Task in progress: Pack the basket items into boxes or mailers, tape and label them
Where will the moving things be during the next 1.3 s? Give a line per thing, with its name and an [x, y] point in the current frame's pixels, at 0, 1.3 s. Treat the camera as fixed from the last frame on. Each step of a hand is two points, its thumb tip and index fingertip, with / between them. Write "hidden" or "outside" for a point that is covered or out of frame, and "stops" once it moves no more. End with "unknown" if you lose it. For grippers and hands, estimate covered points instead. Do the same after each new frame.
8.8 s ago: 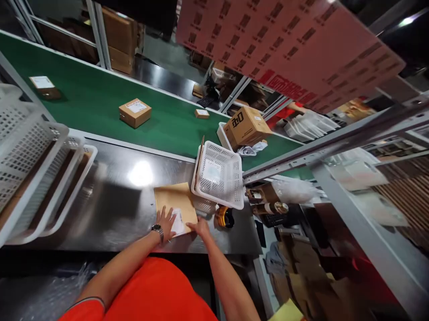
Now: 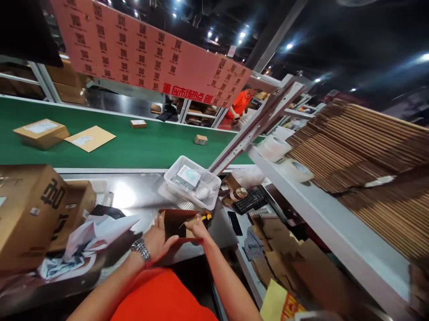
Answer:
yellow and black tape dispenser: [206, 217] [216, 233]
left hand: [173, 232]/[161, 215] [177, 216]/[175, 211]

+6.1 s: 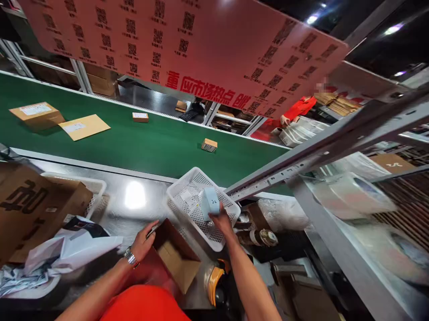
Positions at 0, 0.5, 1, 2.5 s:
small brown beauty shipping box: [173, 257] [159, 265] [167, 279] [169, 277]
light blue product box: hidden [181, 258] [170, 274] hidden
left hand: [156, 232]/[160, 223] [155, 230]/[162, 227] [154, 265]/[159, 253] [164, 259]/[165, 246]

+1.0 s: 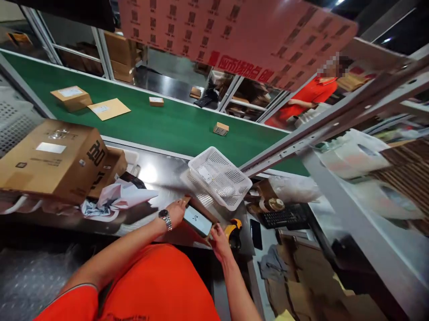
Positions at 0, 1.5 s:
right hand: [209, 227]/[209, 221] [228, 235]/[235, 229]

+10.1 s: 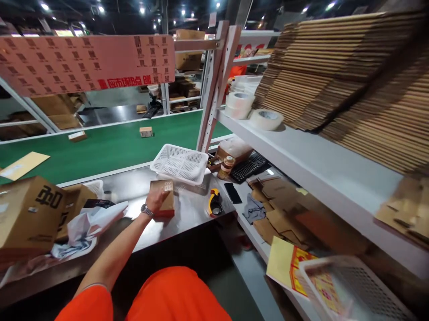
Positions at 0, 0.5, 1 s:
white shipping label: [168, 186] [158, 183] [163, 196]
left hand: [163, 190]/[164, 192] [162, 191]/[163, 191] [166, 234]/[170, 225]

